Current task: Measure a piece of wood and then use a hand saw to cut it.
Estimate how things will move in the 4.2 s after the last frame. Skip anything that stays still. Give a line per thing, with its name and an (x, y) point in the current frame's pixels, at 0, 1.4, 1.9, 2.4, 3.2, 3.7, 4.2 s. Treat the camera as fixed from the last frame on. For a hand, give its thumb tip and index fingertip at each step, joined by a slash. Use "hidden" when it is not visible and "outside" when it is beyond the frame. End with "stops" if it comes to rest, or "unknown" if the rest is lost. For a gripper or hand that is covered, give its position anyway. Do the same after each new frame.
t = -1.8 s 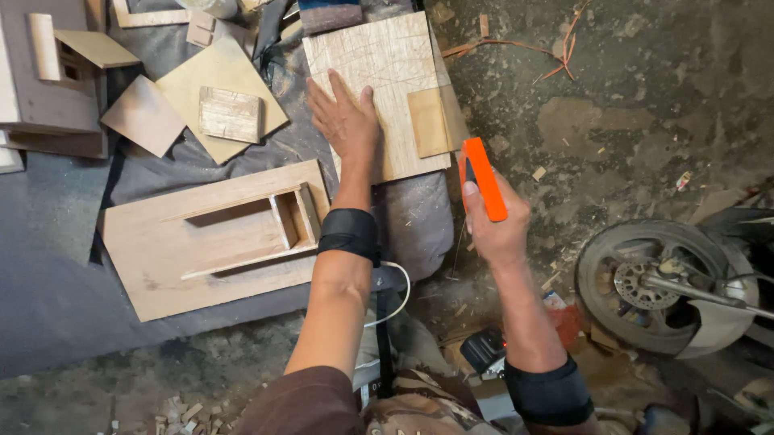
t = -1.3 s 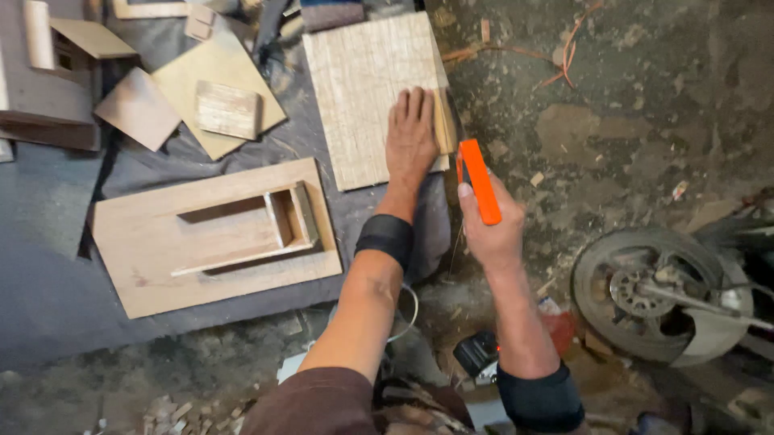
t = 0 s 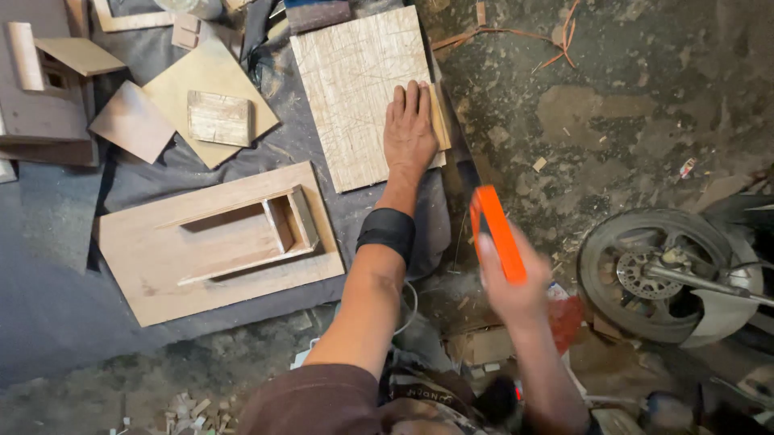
hand saw with orange handle: (483, 193) (467, 130) (464, 172) (491, 222) (496, 225) (493, 214) (476, 138)
small tan wood piece: (434, 118) (442, 120) (433, 115) (442, 109) (443, 107) (445, 110) (443, 97)
right hand: (478, 224)/(484, 199) (462, 190)/(470, 171) (468, 221)/(482, 195) (482, 262)/(491, 232) (487, 262)/(502, 230) (486, 246)/(497, 218) (477, 206)/(485, 185)

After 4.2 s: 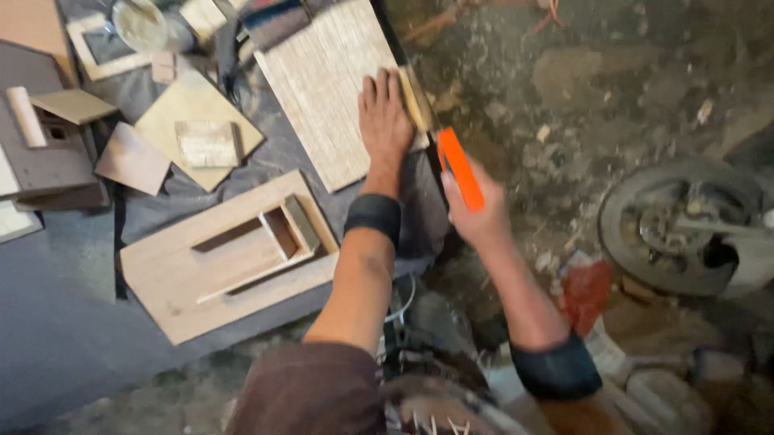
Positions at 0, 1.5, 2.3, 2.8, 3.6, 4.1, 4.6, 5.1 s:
hand saw with orange handle: (444, 135) (460, 189) (462, 195) (446, 177) (454, 169) (460, 190) (456, 176) (460, 184)
small tan wood piece: (411, 99) (416, 117) (418, 119) (415, 116) (418, 105) (411, 111) (415, 110) (423, 113)
right hand: (455, 201)/(461, 180) (463, 232)/(474, 200) (463, 236)/(475, 201) (452, 229)/(464, 197) (459, 220)/(467, 187) (461, 233)/(469, 199) (461, 221)/(466, 190) (462, 231)/(468, 199)

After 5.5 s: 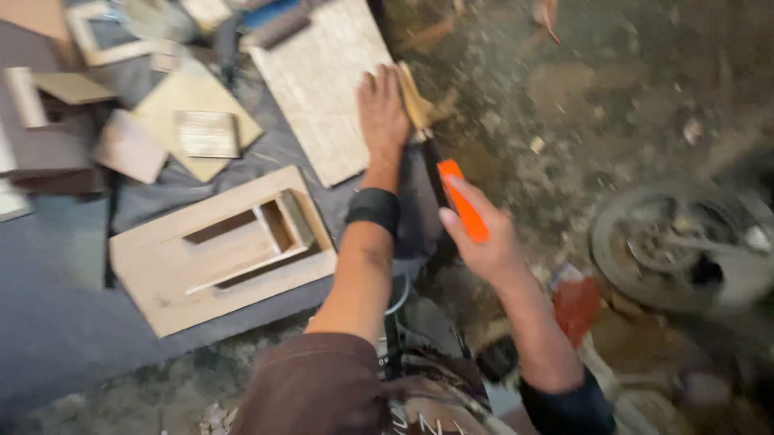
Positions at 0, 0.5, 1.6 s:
hand saw with orange handle: (445, 167) (465, 200) (656, 90)
small tan wood piece: (410, 98) (403, 95) (369, 136)
left hand: (395, 90)/(386, 60) (395, 88)/(387, 55) (367, 111)/(347, 93)
right hand: (456, 219)/(464, 188) (470, 233)/(477, 202) (685, 124)/(700, 78)

